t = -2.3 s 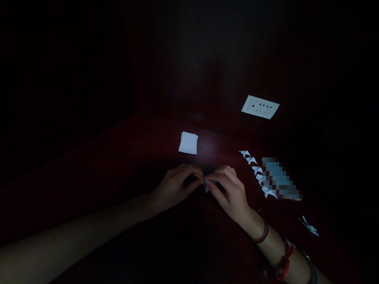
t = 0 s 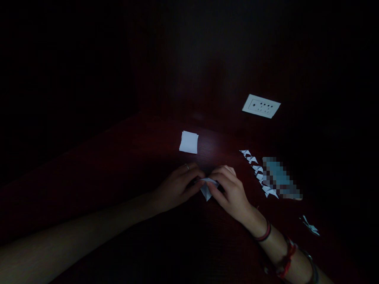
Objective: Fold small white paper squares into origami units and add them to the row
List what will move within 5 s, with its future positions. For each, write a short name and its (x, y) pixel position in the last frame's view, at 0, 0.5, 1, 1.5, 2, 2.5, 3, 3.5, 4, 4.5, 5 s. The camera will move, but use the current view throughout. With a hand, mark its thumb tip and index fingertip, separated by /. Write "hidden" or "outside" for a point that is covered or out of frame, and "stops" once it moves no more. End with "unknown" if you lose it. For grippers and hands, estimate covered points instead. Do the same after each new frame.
small folded white paper: (207, 189) (206, 186) (207, 186) (206, 185) (208, 186) (205, 186) (208, 180) (208, 186) stops

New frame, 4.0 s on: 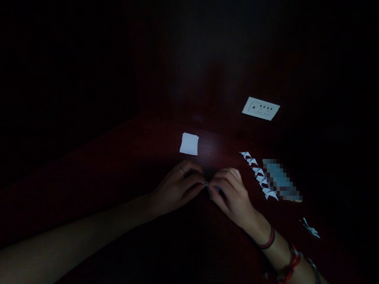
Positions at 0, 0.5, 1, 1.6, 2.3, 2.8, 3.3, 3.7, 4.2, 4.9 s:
small folded white paper: (208, 188) (208, 188) (207, 190) (207, 190) (206, 191) (207, 192) (207, 191) (209, 191) (207, 192) (201, 196)
left hand: (202, 184)/(206, 184) (201, 185)/(205, 184) (201, 185)/(204, 184) (200, 185)/(203, 184) (201, 186)/(205, 186) (201, 187)/(206, 187) (200, 186)/(204, 186) (201, 185)/(203, 184) (201, 177)/(198, 182) (196, 191)/(202, 186)
right hand: (213, 188)/(209, 189) (213, 188)/(209, 189) (212, 189)/(209, 188) (214, 188)/(212, 187) (212, 189)/(210, 188) (212, 189)/(210, 190) (214, 189)/(210, 189) (213, 187)/(210, 186) (214, 180)/(214, 186) (212, 189)/(206, 183)

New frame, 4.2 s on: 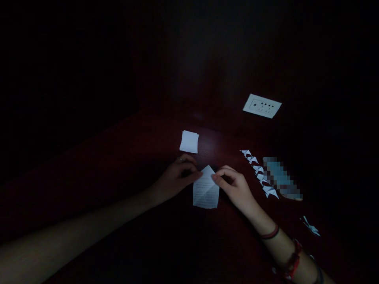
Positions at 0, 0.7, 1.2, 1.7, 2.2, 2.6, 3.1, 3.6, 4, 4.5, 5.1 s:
small folded white paper: (206, 189) (200, 193) (205, 185) (208, 189) (204, 182) (205, 181) (203, 179) (204, 181) (205, 182) stops
left hand: (200, 173)/(198, 179) (195, 187)/(202, 183) (195, 192)/(198, 182) (199, 194)/(205, 196) (196, 190)/(201, 175) (198, 189)/(202, 176) (198, 189)/(202, 175) (198, 189)/(203, 180) (199, 189)/(205, 184) (197, 189)/(207, 183) (192, 192)/(207, 182)
right hand: (213, 176)/(214, 182) (212, 186)/(206, 180) (214, 189)/(207, 182) (216, 183)/(215, 174) (214, 184)/(215, 175) (214, 181)/(213, 175) (212, 182)/(208, 182) (212, 186)/(208, 183) stops

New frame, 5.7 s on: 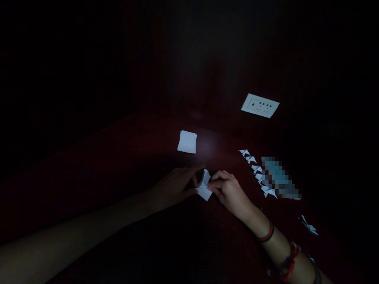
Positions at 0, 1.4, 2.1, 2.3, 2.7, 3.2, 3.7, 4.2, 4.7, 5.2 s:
small folded white paper: (204, 186) (204, 184) (205, 184) (205, 185) (205, 184) (204, 187) (205, 192) (204, 189) (206, 183) (202, 170)
left hand: (197, 191)/(205, 168) (197, 188)/(202, 180) (198, 188)/(203, 186) (198, 188)/(204, 186) (198, 187)/(207, 168) (197, 188)/(206, 172) (201, 191)/(202, 186) (196, 187)/(202, 181) (201, 185)/(203, 180) (196, 176)/(198, 173)
right hand: (210, 188)/(206, 189) (214, 180)/(210, 166) (212, 179)/(208, 168) (211, 179)/(208, 168) (214, 181)/(207, 178) (214, 184)/(206, 181) (210, 186)/(205, 187) (211, 187)/(205, 182) (212, 183)/(205, 180) (213, 180)/(205, 177)

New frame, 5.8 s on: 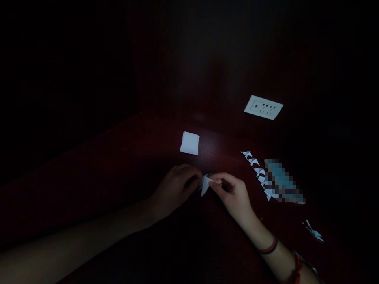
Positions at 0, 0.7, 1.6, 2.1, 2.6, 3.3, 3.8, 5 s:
left hand: (199, 180)/(202, 181) (201, 180)/(205, 176) (201, 180)/(205, 176) (200, 180)/(203, 179) (203, 182)/(204, 178) (203, 183)/(203, 172) (203, 182)/(204, 170) (205, 184)/(207, 173)
right hand: (212, 183)/(208, 181) (213, 183)/(205, 178) (212, 183)/(203, 179) (211, 183)/(205, 178) (212, 183)/(209, 182) (214, 184)/(211, 187) (217, 180)/(214, 185) (211, 185)/(210, 189)

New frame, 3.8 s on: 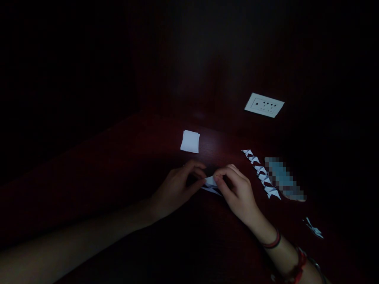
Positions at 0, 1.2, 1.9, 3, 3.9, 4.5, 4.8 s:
small folded white paper: (210, 184) (208, 185) (205, 187) stops
left hand: (203, 180)/(205, 168) (205, 181)/(208, 171) (202, 184)/(205, 170) (189, 189)/(205, 186) (189, 186)/(207, 185) (189, 189)/(206, 186) (188, 191)/(205, 187)
right hand: (218, 177)/(215, 183) (211, 182)/(211, 186) (209, 189)/(208, 171) (212, 192)/(205, 190) (214, 193)/(205, 190) (214, 188)/(204, 184) (215, 188)/(204, 185)

